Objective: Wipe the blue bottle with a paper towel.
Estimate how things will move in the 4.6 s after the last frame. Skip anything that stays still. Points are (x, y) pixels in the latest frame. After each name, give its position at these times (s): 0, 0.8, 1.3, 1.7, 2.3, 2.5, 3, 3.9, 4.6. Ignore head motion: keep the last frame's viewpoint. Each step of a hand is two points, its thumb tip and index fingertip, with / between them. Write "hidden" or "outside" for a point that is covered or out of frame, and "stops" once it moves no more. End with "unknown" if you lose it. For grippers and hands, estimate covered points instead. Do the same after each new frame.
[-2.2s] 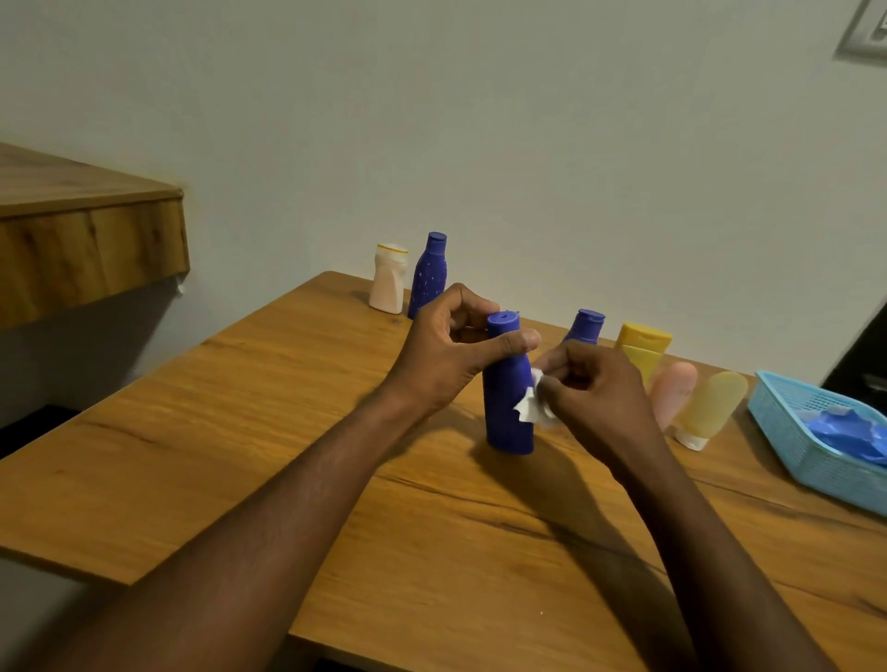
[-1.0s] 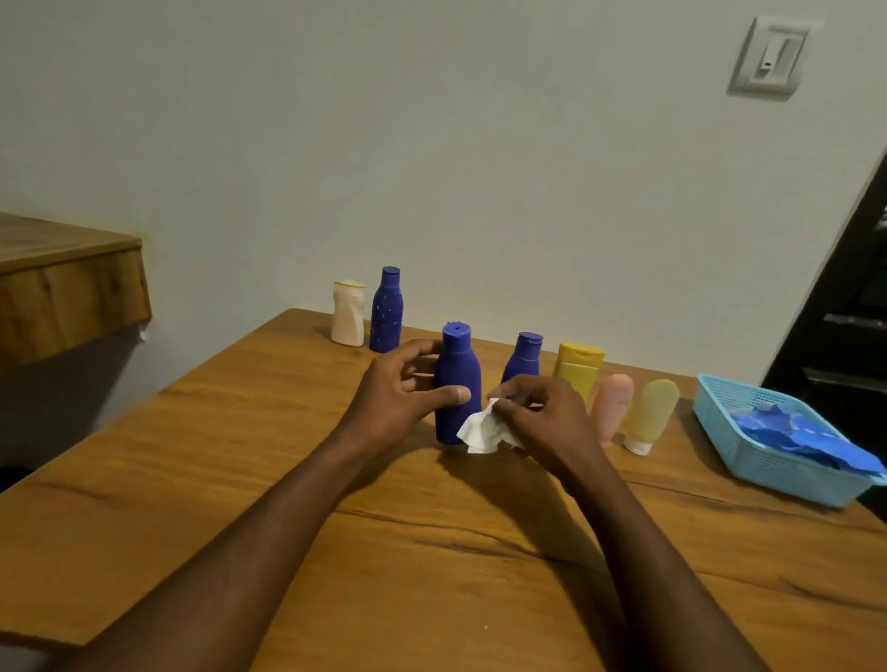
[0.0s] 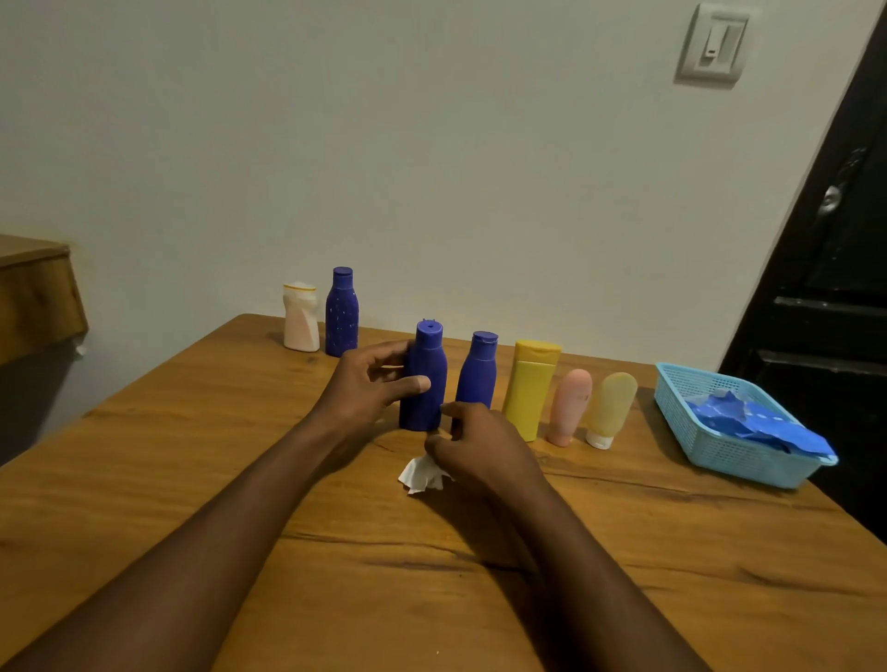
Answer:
blue plastic bottle: (424, 376) (423, 376) (403, 370) stops
blue plastic bottle: (341, 314) (341, 314) (341, 314) (341, 314) (330, 315) (328, 315) (324, 411) (352, 438) (336, 442)
white paper towel: (424, 472) (430, 463) (402, 335) (378, 284) (358, 268) (354, 262) (377, 347) (379, 471) (366, 443)
left hand: (422, 384)/(417, 340) (421, 402)/(411, 339) (365, 315)/(360, 290) (337, 257)/(329, 229) (346, 281)/(346, 274) (347, 284)/(343, 275) (347, 335)/(346, 320) (348, 359)/(364, 374) (349, 366)/(356, 381)
right hand: (426, 434)/(436, 402) (434, 422)/(442, 407) (417, 306)/(409, 297) (376, 258)/(364, 251) (367, 242)/(355, 236) (361, 233)/(350, 227) (393, 360)/(380, 347) (373, 480)/(357, 453) (340, 449)/(337, 439)

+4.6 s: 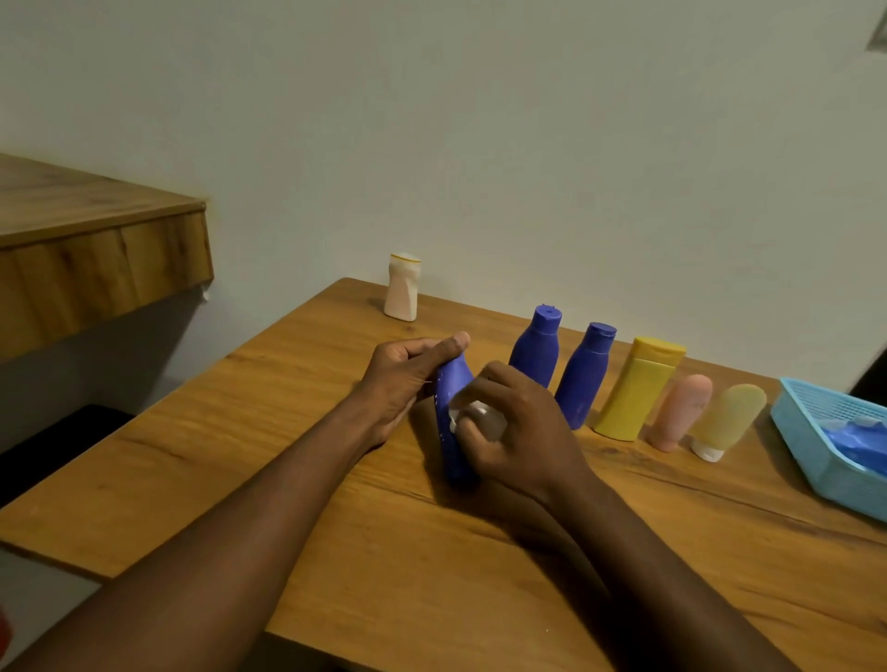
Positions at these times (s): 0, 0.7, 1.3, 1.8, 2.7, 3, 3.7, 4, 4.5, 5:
blue plastic bottle: (450, 412) (467, 429) (464, 431) (457, 425) (461, 442) (475, 438) (456, 443) (458, 442) (449, 418) (464, 443)
white paper towel: (480, 417) (487, 384) (482, 397) (484, 422) (475, 402) (495, 381) (485, 392) (503, 370) (459, 441) (488, 387)
left hand: (464, 340)/(464, 356) (464, 347)/(473, 357) (463, 343)/(470, 354) (464, 340)/(472, 340) (478, 340)/(478, 344) (479, 350)/(493, 347) (479, 345)/(487, 342) (478, 340)/(493, 343) (476, 343)/(479, 345) (476, 351)/(489, 358)
right hand: (456, 419)/(451, 409) (476, 391)/(468, 368) (471, 395)/(467, 374) (470, 420)/(460, 407) (457, 398)/(452, 372) (481, 369)/(481, 357) (472, 390)/(467, 367) (488, 365)/(493, 349) (440, 449)/(429, 427) (483, 391)/(471, 369)

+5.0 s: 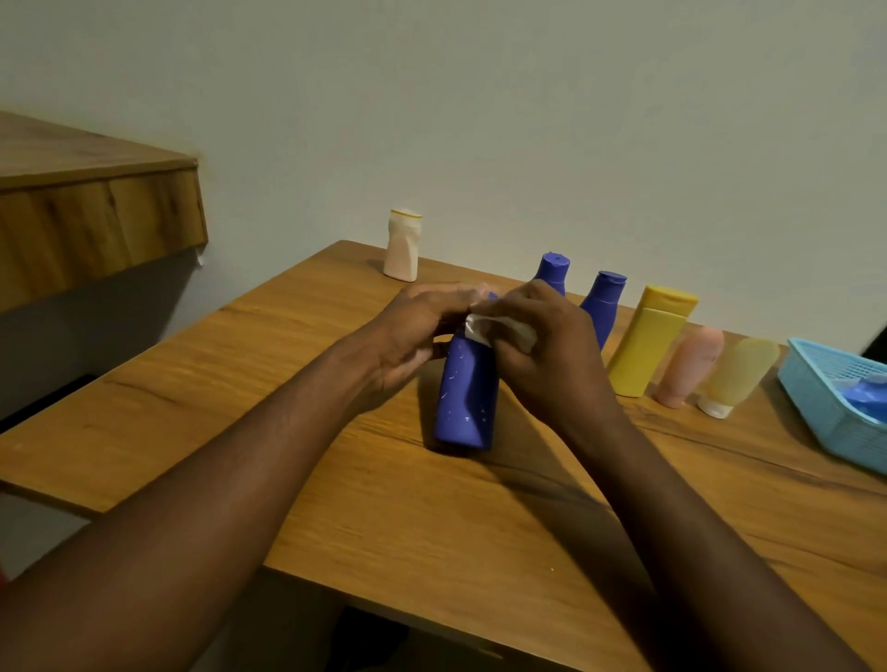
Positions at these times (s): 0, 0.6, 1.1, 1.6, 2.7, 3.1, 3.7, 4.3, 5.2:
blue plastic bottle: (468, 376) (453, 350) (446, 351) (446, 335) (460, 344) (466, 359) (472, 374) (472, 372) (462, 372)
white paper towel: (493, 330) (472, 411) (474, 432) (423, 412) (474, 369) (488, 348) (487, 342) (500, 319) (494, 330)
left hand: (481, 295)/(494, 305) (471, 281)/(477, 294) (469, 278)/(473, 289) (471, 283)/(469, 288) (470, 286)/(473, 285) (468, 292)/(485, 287) (475, 286)/(484, 280) (484, 283)/(499, 286) (482, 290)/(489, 290)
right hand: (487, 334)/(475, 310) (462, 390)/(448, 379) (459, 411)/(448, 402) (413, 408)/(396, 387) (468, 355)/(455, 338) (487, 334)/(480, 320) (483, 333)/(468, 315) (491, 309)/(490, 292) (490, 319)/(480, 302)

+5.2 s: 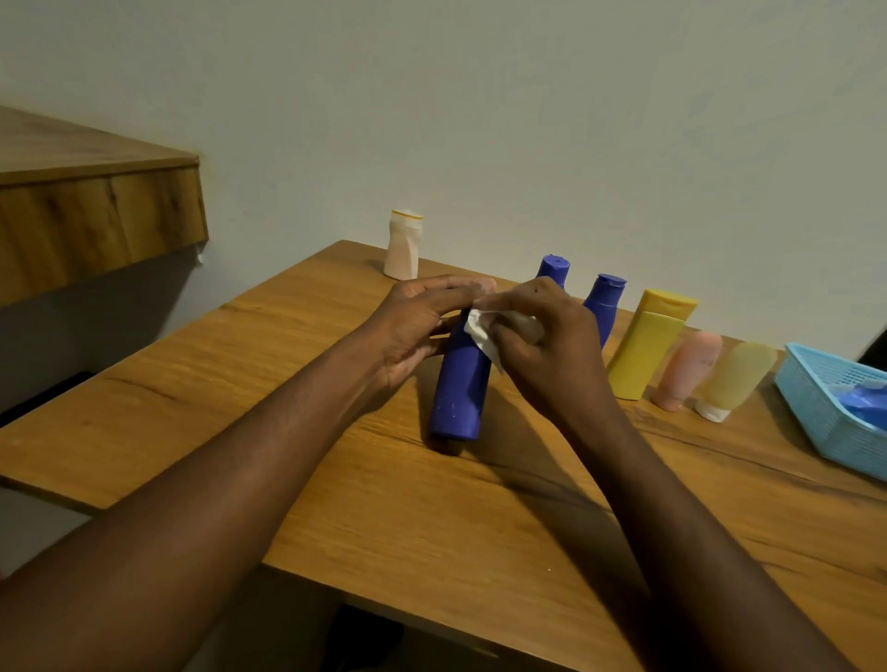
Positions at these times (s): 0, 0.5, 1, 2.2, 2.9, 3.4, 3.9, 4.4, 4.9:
blue plastic bottle: (463, 373) (452, 356) (464, 367) (446, 348) (459, 342) (461, 336) (467, 370) (462, 339) (470, 361)
white paper towel: (495, 331) (481, 380) (495, 333) (463, 410) (466, 420) (465, 387) (490, 336) (478, 387) (506, 345)
left hand: (483, 291)/(491, 292) (472, 284)/(474, 284) (480, 290)/(484, 288) (471, 293)/(466, 301) (474, 293)/(475, 299) (481, 301)/(474, 301) (492, 290)/(487, 298) (489, 282)/(471, 290) (487, 287)/(485, 287)
right hand: (491, 321)/(482, 303) (474, 363)/(456, 350) (502, 325)/(487, 300) (455, 400)/(437, 382) (450, 409)/(434, 394) (459, 369)/(445, 352) (486, 322)/(486, 299) (441, 388)/(448, 362) (480, 327)/(492, 318)

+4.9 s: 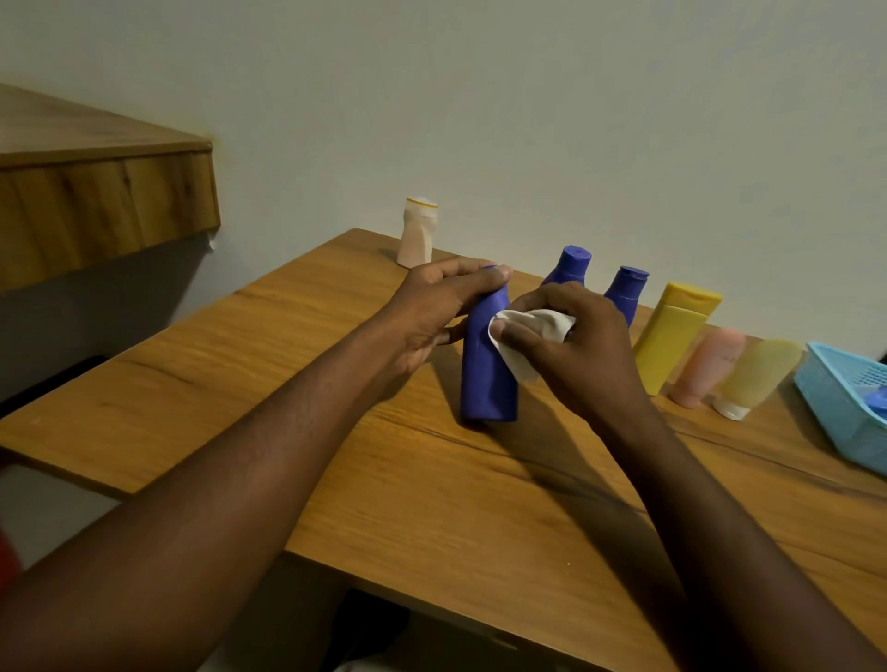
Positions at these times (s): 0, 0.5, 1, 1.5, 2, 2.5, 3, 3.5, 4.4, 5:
blue plastic bottle: (486, 352) (497, 361) (499, 338) (485, 327) (497, 369) (492, 351) (499, 352) (498, 353) (500, 343) (490, 319)
white paper towel: (525, 337) (523, 311) (507, 376) (493, 378) (508, 335) (524, 351) (542, 311) (543, 314) (537, 316) (524, 370)
left hand: (506, 276)/(503, 277) (508, 279)/(511, 279) (502, 282)/(505, 280) (504, 272)/(493, 278) (510, 277)/(500, 280) (507, 278)/(502, 275) (513, 274)/(517, 266) (515, 280)/(523, 267) (506, 272)/(514, 261) (480, 248)/(489, 244)
right hand: (498, 317)/(511, 308) (503, 303)/(511, 283) (484, 371)/(483, 351) (472, 383)/(458, 358) (485, 327)/(485, 306) (500, 342)/(505, 329) (537, 299)/(536, 276) (535, 295)/(538, 277) (525, 300)/(516, 289) (491, 347)/(500, 357)

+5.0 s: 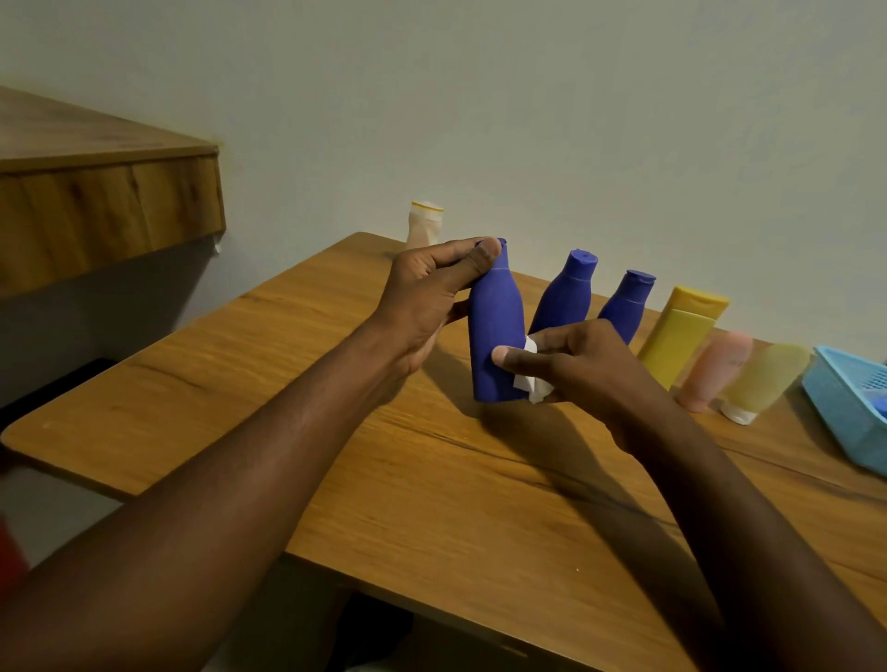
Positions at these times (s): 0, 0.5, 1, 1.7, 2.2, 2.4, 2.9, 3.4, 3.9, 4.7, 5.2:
blue plastic bottle: (496, 323) (481, 307) (480, 276) (476, 273) (474, 264) (471, 264) (507, 319) (483, 313) (498, 320) (495, 309) (492, 305)
white paper towel: (531, 374) (531, 355) (526, 353) (510, 359) (523, 333) (537, 321) (564, 300) (521, 354) (549, 321) (516, 398) (507, 411)
left hand: (486, 252)/(495, 248) (466, 236)/(472, 243) (482, 246)/(473, 247) (477, 249)/(466, 242) (472, 242)/(463, 243) (469, 238)/(463, 238) (516, 286)/(515, 282) (497, 273)/(498, 281) (509, 287)/(516, 287) (502, 296)/(501, 260) (485, 338)/(491, 296)
right hand: (497, 351)/(507, 361) (491, 366)/(498, 346) (523, 340)/(508, 336) (507, 351)/(491, 342) (523, 324)/(508, 336) (525, 304)/(524, 316) (547, 287)/(547, 285) (491, 364)/(503, 347) (527, 312)/(540, 304) (504, 366)/(509, 339) (498, 379)/(503, 340)

